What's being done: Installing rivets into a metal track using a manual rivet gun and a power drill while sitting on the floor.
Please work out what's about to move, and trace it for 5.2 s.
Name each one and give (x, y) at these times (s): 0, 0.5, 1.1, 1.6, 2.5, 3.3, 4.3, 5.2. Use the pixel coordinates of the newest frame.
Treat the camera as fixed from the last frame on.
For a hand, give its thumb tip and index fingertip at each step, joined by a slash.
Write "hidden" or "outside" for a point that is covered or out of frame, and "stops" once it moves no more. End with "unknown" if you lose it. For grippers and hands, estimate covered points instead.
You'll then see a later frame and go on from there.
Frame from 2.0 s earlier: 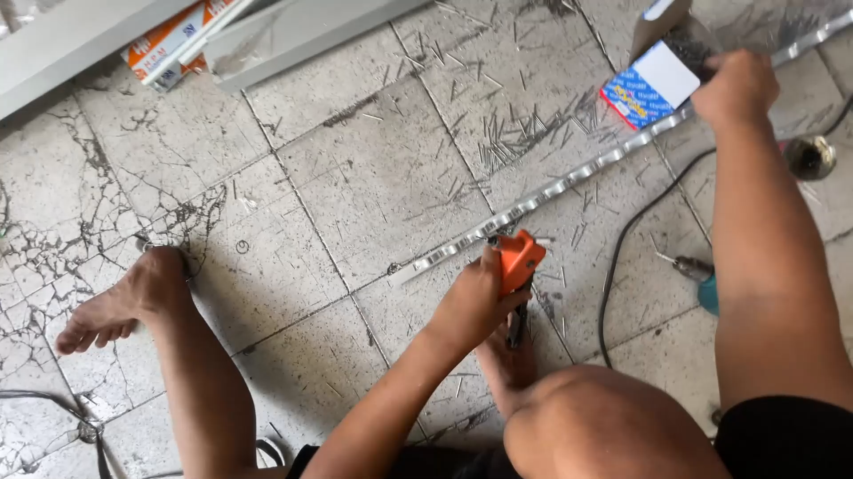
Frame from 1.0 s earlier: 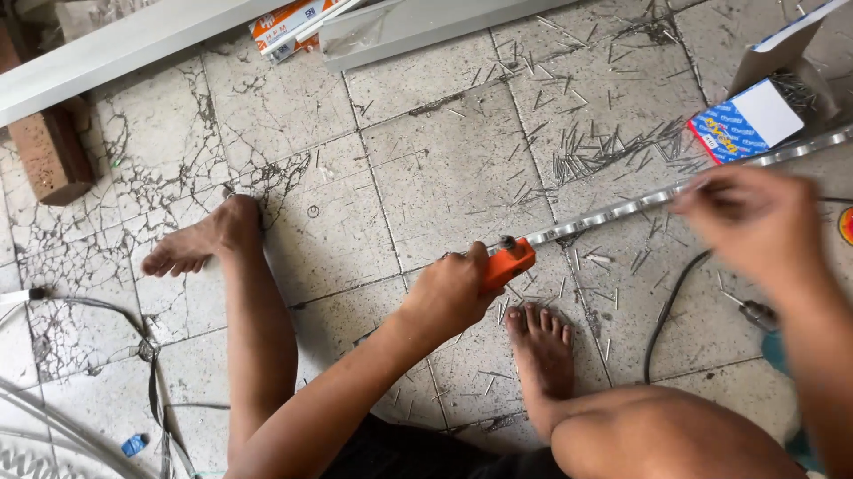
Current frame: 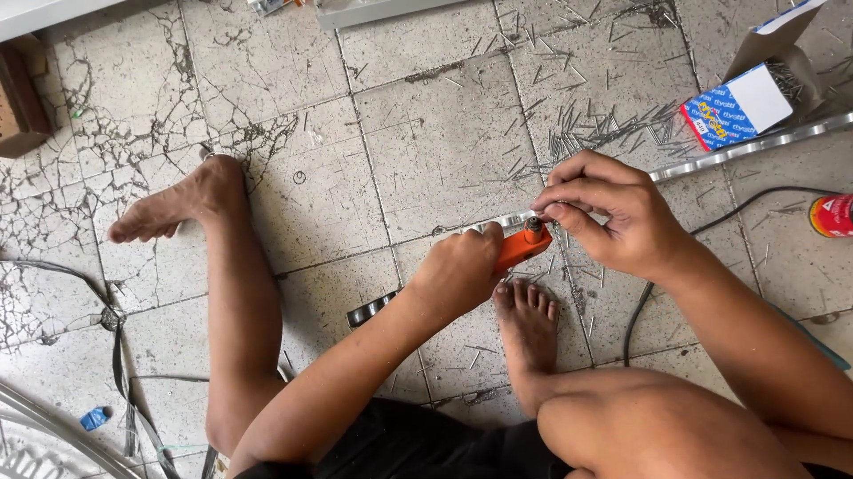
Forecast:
orange and black rivet gun: (498, 259) (497, 255) (618, 193) (568, 251) (576, 229) (572, 244) (595, 239) (603, 250)
small silver rivet: (536, 217) (532, 211) (621, 153) hidden hidden hidden hidden hidden
left hand: (491, 269)/(483, 240) (491, 260)/(484, 231) (628, 219)/(588, 194) (543, 244)/(548, 246) (561, 226)/(566, 221) (542, 206)/(579, 221) (549, 197)/(601, 211) (562, 189)/(601, 208)
right hand: (548, 204)/(535, 202) (540, 201)/(528, 207) (549, 269)/(547, 235) (590, 289)/(577, 309) (592, 293)/(606, 297) (599, 328)/(612, 323) (606, 311)/(626, 316) (643, 333)/(655, 337)

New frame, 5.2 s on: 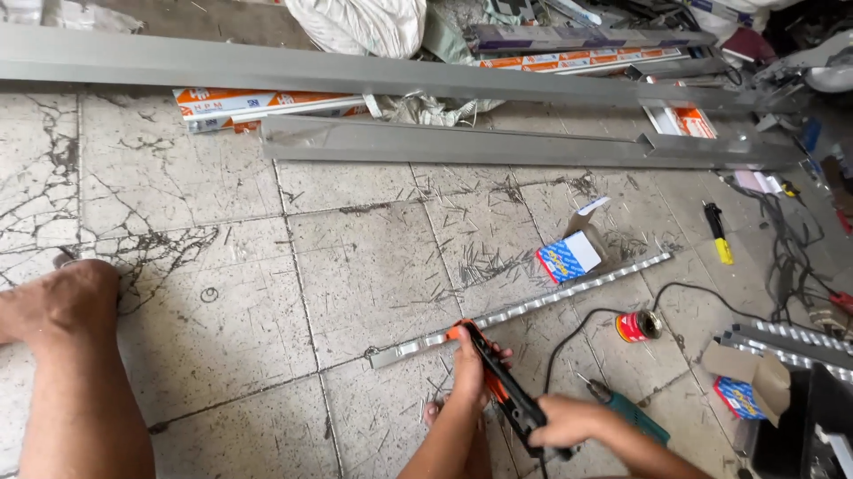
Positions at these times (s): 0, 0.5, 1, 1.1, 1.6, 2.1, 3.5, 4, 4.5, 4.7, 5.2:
orange and black rivet gun: (496, 375) (488, 363) (483, 359) (481, 362) (484, 390) (481, 393) (450, 371) (469, 375) (446, 403) (439, 406) (432, 416)
small silver rivet: hidden hidden hidden hidden hidden hidden hidden hidden hidden (510, 326) (476, 352)
left hand: (458, 328)/(485, 341) (460, 325)/(490, 346) (455, 324)/(483, 342) (452, 327)/(481, 342) (448, 339)/(474, 356) (448, 346)/(479, 367) (470, 379)/(442, 344) (492, 405)/(478, 362) (443, 419)/(438, 393) (425, 429)/(424, 401) (419, 432)/(415, 408)
right hand: (541, 442)/(550, 443) (506, 430)/(516, 429) (496, 429)/(513, 428) (497, 426)/(509, 428) (499, 455)/(516, 459) (503, 468)/(513, 468) (579, 318)/(572, 315) unknown

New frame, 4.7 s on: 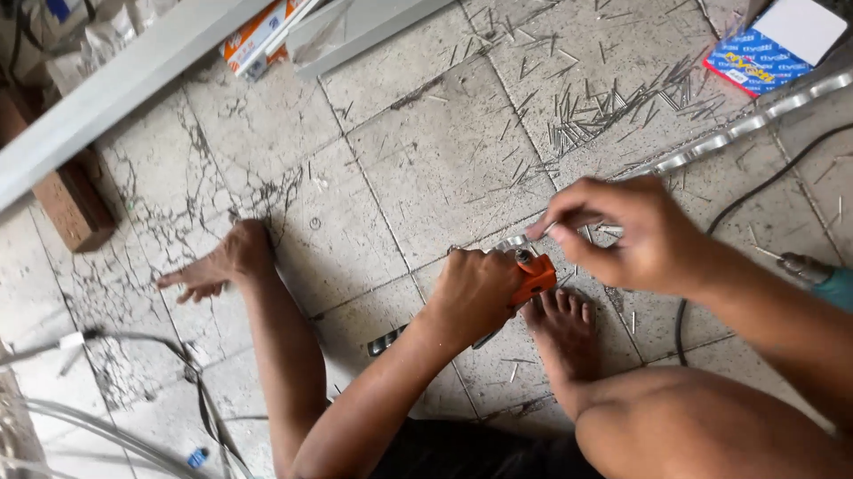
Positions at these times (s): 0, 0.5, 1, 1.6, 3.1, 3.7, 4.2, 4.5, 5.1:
orange and black rivet gun: (517, 283) (501, 297) (537, 211) (561, 261) (573, 259) (562, 243) (558, 251) (563, 255) (567, 257)
small silver rivet: (548, 228) (496, 264) (472, 185) hidden hidden hidden hidden hidden hidden
left hand: (501, 304)/(497, 279) (488, 310)/(481, 289) (559, 227)/(519, 218) (501, 256)/(479, 232) (539, 226)/(566, 233) (515, 211)/(563, 221) (505, 220)/(552, 224) (507, 220)/(551, 221) (506, 213)/(554, 226)
right hand: (560, 229)/(549, 221) (506, 256)/(494, 256) (519, 289)/(535, 290) (592, 296)/(604, 329) (619, 336)/(660, 330) (596, 311)/(612, 305) (592, 311)/(607, 306) (628, 327)/(634, 323) (629, 316)/(651, 314)

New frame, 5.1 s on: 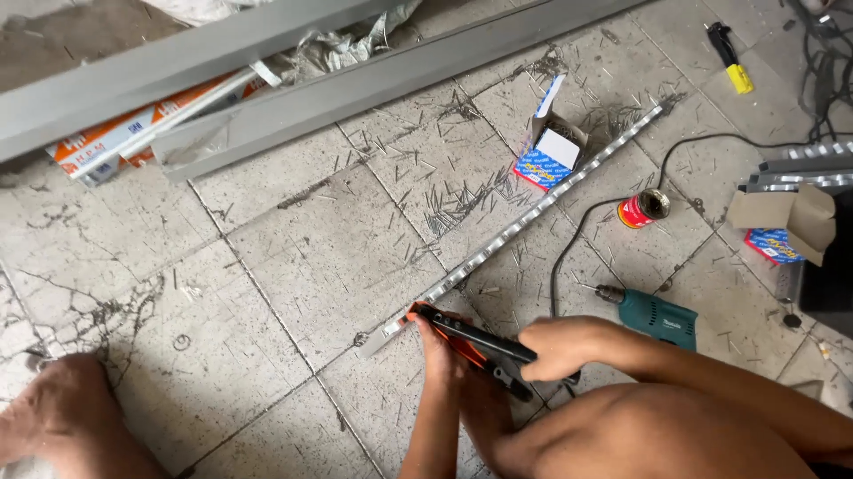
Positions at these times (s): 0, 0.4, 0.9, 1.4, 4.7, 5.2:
orange and black rivet gun: (467, 341) (458, 337) (459, 338) (457, 341) (528, 342) (528, 342)
wavy silver metal track: (529, 216) (529, 216) (529, 216) (529, 216) outside outside
left hand: (405, 316)/(447, 319) (405, 321)/(445, 317) (409, 321)/(440, 305) (400, 319)/(442, 317) (431, 381)/(420, 366) (415, 341)/(423, 343)
right hand: (530, 374)/(542, 368) (503, 385)/(508, 376) (502, 386)/(512, 379) (496, 390)/(516, 383) (851, 452)/(835, 462) (852, 339)/outside

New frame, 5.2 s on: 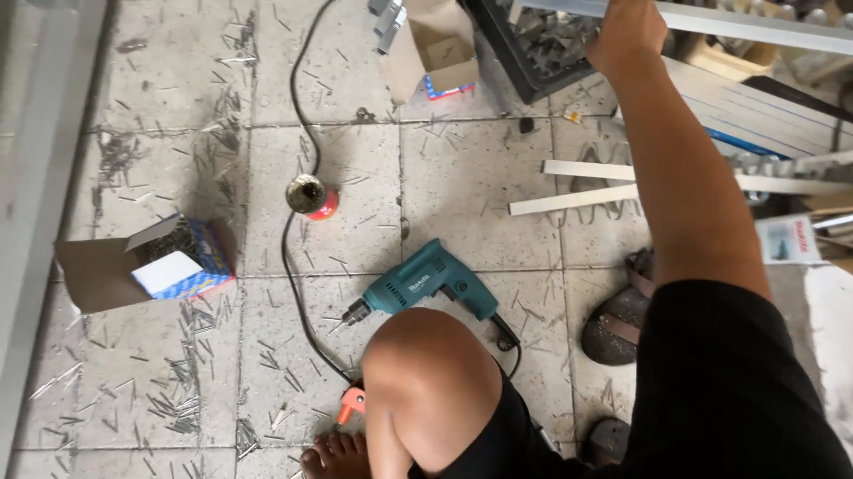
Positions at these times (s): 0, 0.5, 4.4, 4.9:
wavy silver metal track: (720, 23) (693, 41) hidden hidden
wavy silver metal track: hidden hidden outside (368, 172)
right hand: (598, 36)/(617, 23) (591, 49)/(594, 33) outside outside

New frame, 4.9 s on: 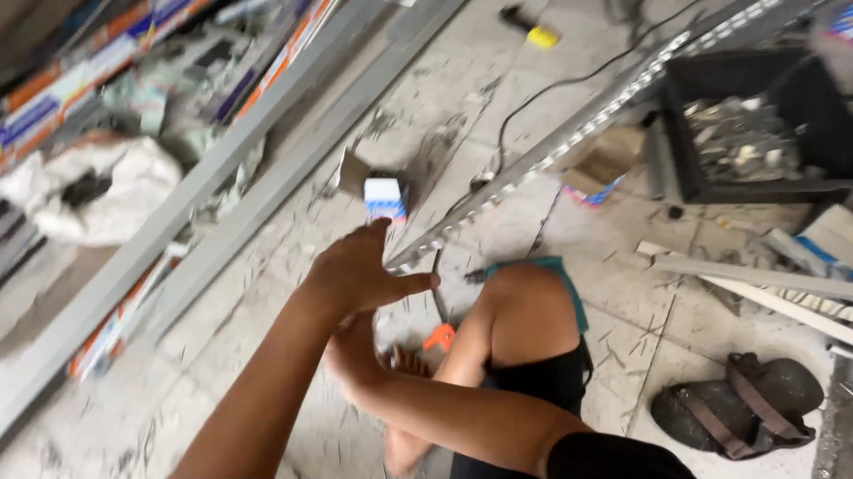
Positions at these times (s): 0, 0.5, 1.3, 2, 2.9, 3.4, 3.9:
teal power drill: (540, 267) (540, 267) (540, 267) (548, 268) (486, 284) (462, 299) (457, 299)
wavy silver metal track: (560, 149) (370, 288) (265, 422) (197, 468) (269, 463) (254, 469) (255, 475)
left hand: (417, 296)/(373, 238) outside/(207, 469) (282, 441)/(299, 449) (334, 405)/(336, 376) (369, 340)/(364, 323) (362, 342)/(361, 322) (363, 344)/(363, 324)
right hand: (316, 325)/(323, 325) (394, 459)/(380, 441) (325, 371)/(362, 360) (384, 392)/(374, 376) (386, 400)/(386, 386) (385, 403)/(388, 387) (381, 401)/(382, 386)

